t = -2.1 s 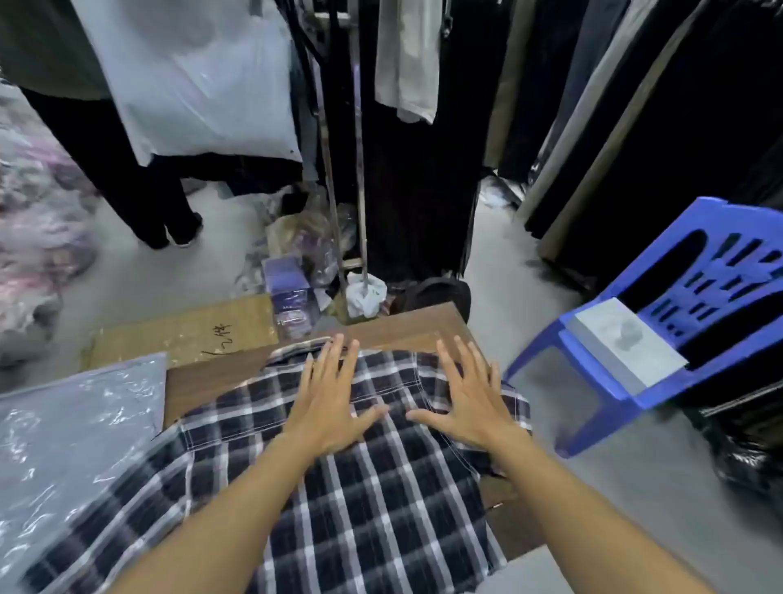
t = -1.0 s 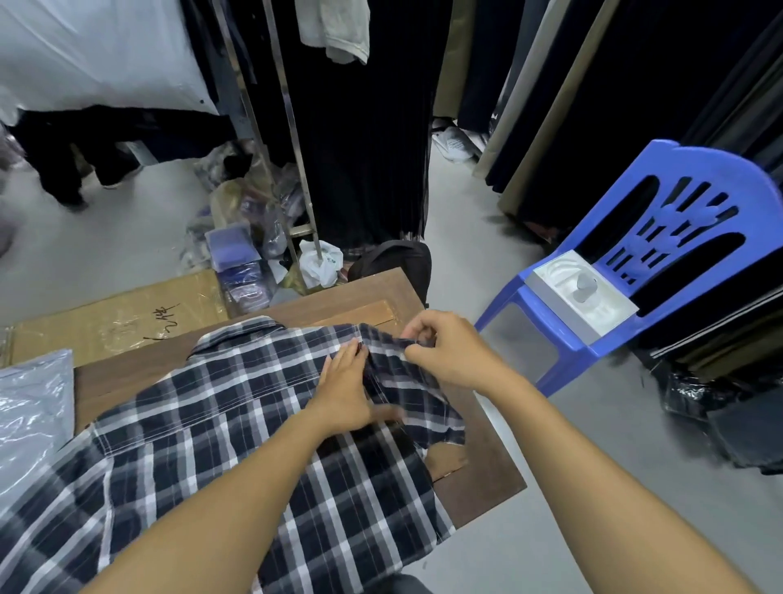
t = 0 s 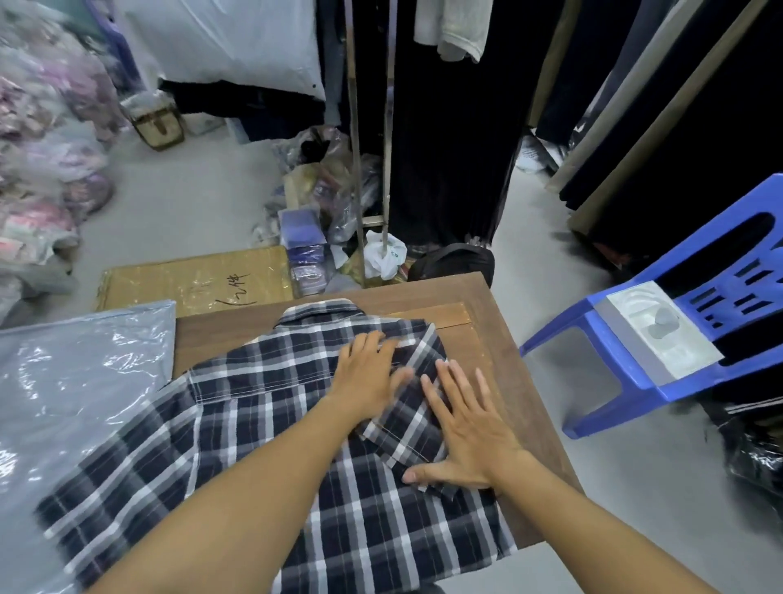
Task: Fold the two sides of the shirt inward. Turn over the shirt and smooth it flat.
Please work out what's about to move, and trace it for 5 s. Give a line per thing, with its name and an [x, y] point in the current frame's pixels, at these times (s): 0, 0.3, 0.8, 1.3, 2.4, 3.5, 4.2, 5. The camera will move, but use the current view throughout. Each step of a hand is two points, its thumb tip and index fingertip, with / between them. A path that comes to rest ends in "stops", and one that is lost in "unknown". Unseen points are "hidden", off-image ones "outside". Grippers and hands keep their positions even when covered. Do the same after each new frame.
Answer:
dark plaid shirt: [324, 459] [297, 471] [310, 464] [311, 455] [334, 461] [314, 371] [302, 325] [324, 393]
left hand: [412, 364]/[398, 336] [240, 361]/[240, 355] [92, 467]/[62, 480] [172, 416]/[160, 426] [227, 492]/[205, 370] [194, 263]/[194, 254] [184, 286]/[189, 267] [240, 348]/[230, 353]
right hand: [404, 471]/[427, 370] [275, 466]/[284, 384] [172, 531]/[200, 398] [182, 526]/[198, 401] [223, 551]/[250, 411] [409, 237]/[409, 238] [406, 235]/[415, 229] [408, 333]/[420, 331]

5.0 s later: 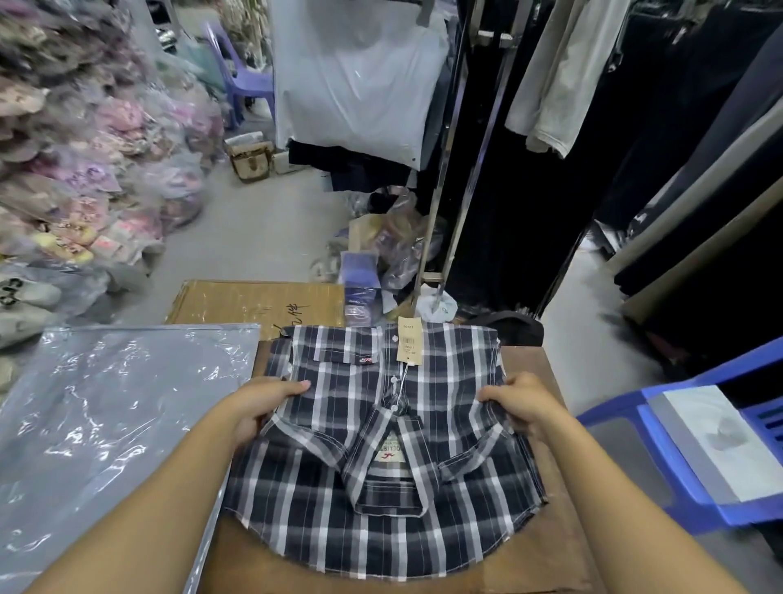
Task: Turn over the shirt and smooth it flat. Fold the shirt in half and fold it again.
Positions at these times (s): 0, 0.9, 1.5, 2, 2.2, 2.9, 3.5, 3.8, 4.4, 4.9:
dark plaid shirt: [389, 441] [388, 445] [390, 470] [390, 451] [387, 452] [391, 458] [393, 475] [392, 477] [401, 474] [343, 472]
left hand: [323, 382]/[305, 384] [293, 418]/[295, 423] [284, 383]/[267, 408] [290, 353]/[263, 348] [375, 360]/[373, 330] [339, 363]/[303, 335] [404, 489]/[397, 384] [383, 486]/[390, 380] [406, 475]/[408, 384] [328, 387]/[329, 393]
right hand: [476, 398]/[488, 398] [487, 413]/[483, 414] [496, 385]/[500, 398] [488, 358]/[503, 353] [397, 355]/[403, 332] [455, 365]/[474, 343] [480, 422]/[512, 414] [482, 439]/[502, 450] [411, 408]/[415, 401] [306, 417]/[317, 421]

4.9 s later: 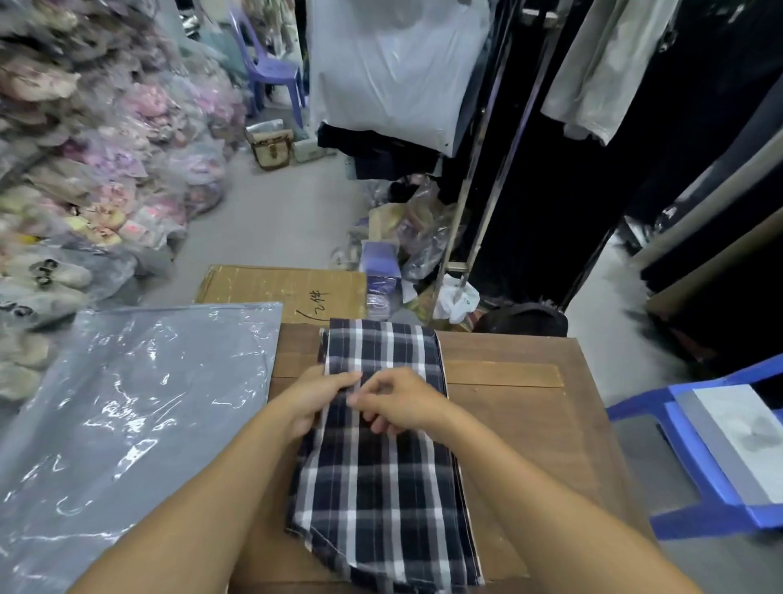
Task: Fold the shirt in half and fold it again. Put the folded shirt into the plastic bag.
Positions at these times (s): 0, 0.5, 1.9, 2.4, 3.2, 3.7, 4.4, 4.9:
dark plaid shirt: [382, 453] [372, 451] [366, 457] [367, 453] [460, 436] [471, 434] [475, 424] [475, 424]
clear grey plastic bag: [141, 423] [141, 423] [141, 423] [141, 423] [141, 423] [124, 445] [142, 439] [135, 447]
left hand: [366, 370]/[364, 376] [328, 369]/[325, 370] [368, 352]/[357, 325] [348, 338]/[354, 330] [369, 451]/[355, 448] [282, 363]/[247, 346] [291, 402]/[280, 416] [295, 356]/[265, 346]
right hand: [347, 397]/[357, 401] [383, 401]/[392, 376] [381, 456]/[404, 409] [420, 471]/[434, 459] [509, 377]/[490, 360] [434, 376]/[435, 364] [313, 376]/[320, 371] [298, 421]/[292, 415]

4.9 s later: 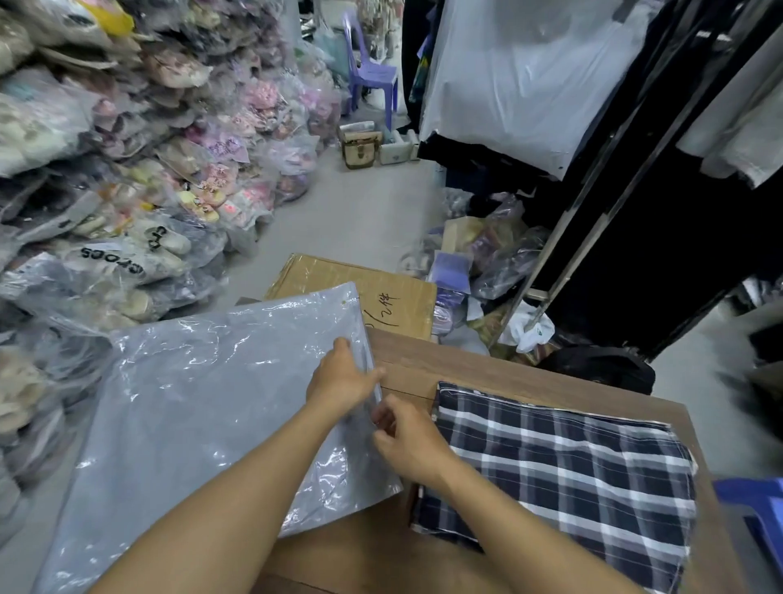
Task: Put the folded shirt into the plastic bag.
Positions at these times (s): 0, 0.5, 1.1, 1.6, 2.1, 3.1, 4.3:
dark plaid shirt: [560, 478] [560, 478] [560, 478] [560, 478] [557, 476] [497, 456] [423, 453]
clear grey plastic bag: [226, 423] [258, 422] [271, 402] [279, 407] [280, 412] [273, 409] [285, 426]
left hand: [379, 364]/[349, 348] [367, 406]/[385, 369] [314, 357]/[345, 319] [344, 396]/[371, 347] [367, 411]/[384, 360] [383, 416]/[390, 352] [402, 440]/[415, 374]
right hand: [377, 432]/[371, 425] [362, 460]/[375, 400] [361, 474]/[386, 385] [374, 447]/[388, 400] [435, 445]/[423, 428] [396, 432]/[378, 423] [520, 395]/[532, 377]

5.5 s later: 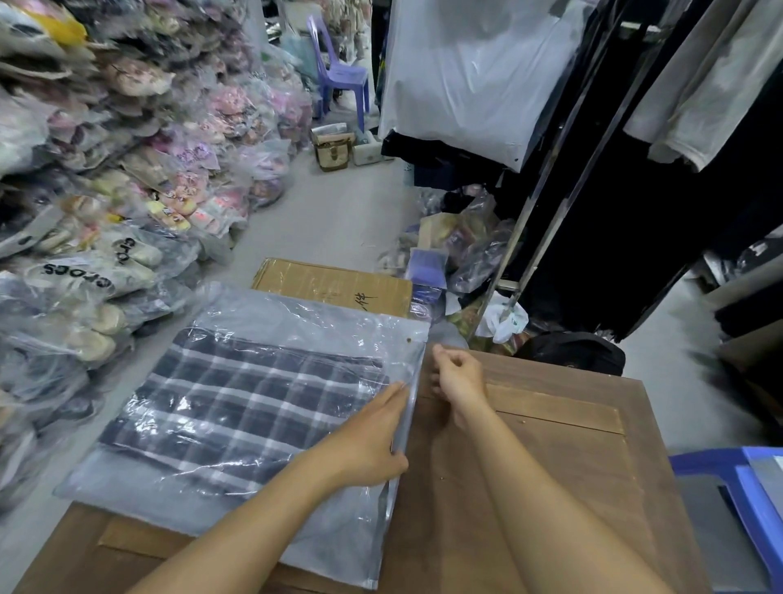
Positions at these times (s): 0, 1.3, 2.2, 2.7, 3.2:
dark plaid shirt: [251, 410] [265, 414] [282, 416] [297, 417] [426, 407]
clear grey plastic bag: [257, 423] [278, 422] [296, 424] [308, 427] [432, 415]
left hand: [403, 451]/[408, 379] [430, 313]/[430, 328] [417, 321]/[409, 300] [304, 355]/[272, 340] [416, 426]/[395, 345]
right hand: [434, 345]/[430, 358] [410, 424]/[420, 429] [419, 487]/[431, 503] [328, 402]/[361, 368] [451, 398]/[476, 362]

